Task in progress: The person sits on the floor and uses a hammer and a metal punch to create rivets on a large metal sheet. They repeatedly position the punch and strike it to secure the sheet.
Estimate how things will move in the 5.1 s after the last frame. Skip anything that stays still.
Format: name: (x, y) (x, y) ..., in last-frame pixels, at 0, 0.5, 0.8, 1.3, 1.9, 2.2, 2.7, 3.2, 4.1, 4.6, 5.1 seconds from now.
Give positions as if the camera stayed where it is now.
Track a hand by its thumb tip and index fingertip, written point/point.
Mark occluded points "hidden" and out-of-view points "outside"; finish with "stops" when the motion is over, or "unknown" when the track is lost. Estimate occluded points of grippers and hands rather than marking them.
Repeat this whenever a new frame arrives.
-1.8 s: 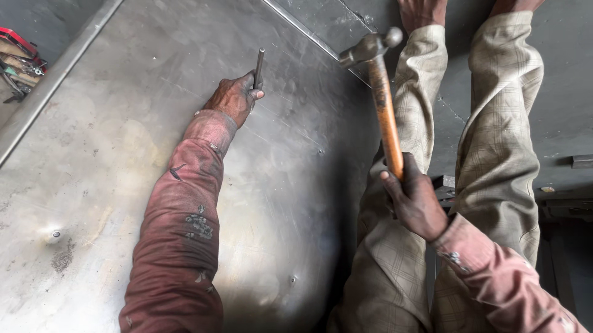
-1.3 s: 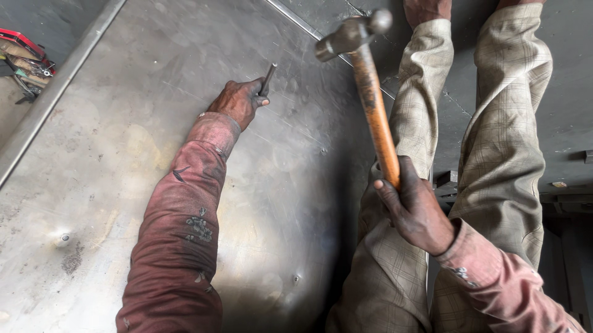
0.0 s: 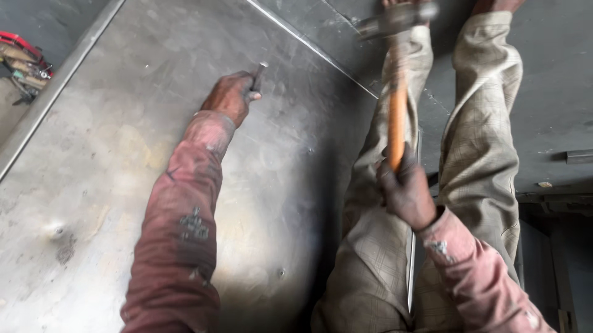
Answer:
ball-peen hammer with wooden handle: (397, 88) (427, 73) (424, 74) (430, 72) (429, 74) (431, 76) (431, 75) (389, 86) (374, 99) (352, 113) (282, 145)
thin metal punch: (257, 80) (251, 101) (262, 112) (246, 81) (219, 95) (227, 100) (229, 97) (231, 98) (233, 99) (234, 99) (42, 51)
left hand: (253, 93)/(252, 88) (241, 108)/(251, 98) (240, 109)/(253, 103) (234, 92)/(242, 82) (222, 121)/(233, 113) (226, 119)/(233, 116) (231, 112)/(226, 106) (234, 113)/(230, 106) (237, 113)/(232, 106) (238, 111)/(235, 103) (87, 56)/(42, 70)
right hand: (381, 173)/(387, 151) (405, 123)/(410, 121) (402, 119)/(406, 118) (404, 113)/(408, 114) (405, 110)/(408, 112) (406, 109)/(410, 111) (406, 111)/(410, 114) (377, 132)/(381, 132) (368, 145)/(373, 142) (353, 167)/(357, 160) (299, 190)/(306, 181)

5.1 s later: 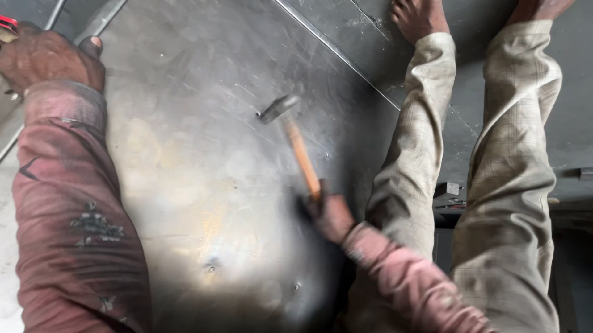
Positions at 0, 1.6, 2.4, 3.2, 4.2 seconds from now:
ball-peen hammer with wooden handle: (298, 148) (359, 172) (275, 77) (322, 51) (422, 37)
thin metal punch: (44, 32) (54, 32) outside (176, 13) (214, 42)
left hand: (94, 42)/(42, 53) (104, 31)/(61, 40) outside (185, 34)/(184, 29) (206, 54)/(215, 39)
right hand: (314, 197)/(322, 188) (340, 33)/(336, 35) (243, 139)/(254, 132) (305, 136)/(313, 131) (335, 117)/(335, 123)

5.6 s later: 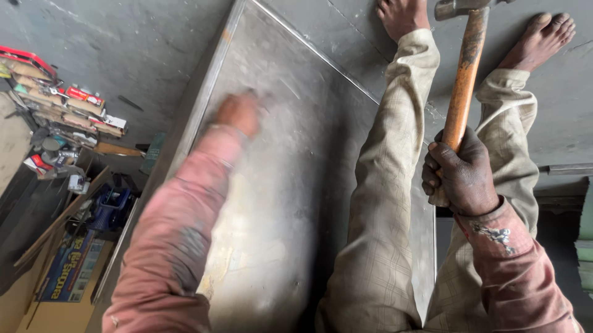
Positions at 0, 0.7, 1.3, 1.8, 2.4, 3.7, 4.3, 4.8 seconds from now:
ball-peen hammer with wooden handle: (465, 79) (430, 57) (457, 41) (443, 55) (444, 60) (433, 60) (425, 66) (342, 123)
thin metal punch: (258, 102) (245, 84) (221, 101) (223, 101) (221, 100) (236, 97) (236, 97) (185, 81)
left hand: (256, 107)/(268, 94) (243, 92)/(248, 73) (222, 117)/(233, 119) (237, 117)/(218, 108) (228, 119)/(233, 118) (236, 123)/(226, 108) (238, 125)/(229, 109) (211, 96)/(188, 93)
right hand: (435, 145)/(439, 141) (413, 105)/(415, 105) (427, 87)/(430, 88) (418, 90)/(420, 93) (420, 96)/(422, 99) (411, 95)/(414, 98) (404, 102)/(407, 105) (330, 182)/(333, 178)

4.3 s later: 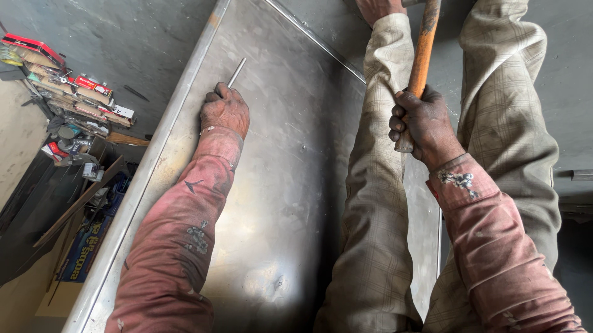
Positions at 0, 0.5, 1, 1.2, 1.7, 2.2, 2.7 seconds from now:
ball-peen hammer with wooden handle: (423, 54) (335, 115) (313, 128) (304, 133) (506, 107) (430, 90) (357, 74)
thin metal punch: (228, 87) (175, 69) (179, 66) (181, 63) (182, 63) (184, 60) hidden
left hand: (231, 116)/(221, 99) (201, 85)/(179, 81) (203, 83)/(187, 82) (205, 78)/(191, 76) (208, 77)/(195, 76) (208, 77)/(196, 76) (215, 12)/outside
right hand: (400, 94)/(404, 97) (320, 177)/(325, 174) (327, 170)/(326, 170) (315, 181)/(318, 180) (344, 180)/(346, 176) (321, 177)/(324, 171) (342, 128)/(356, 98)

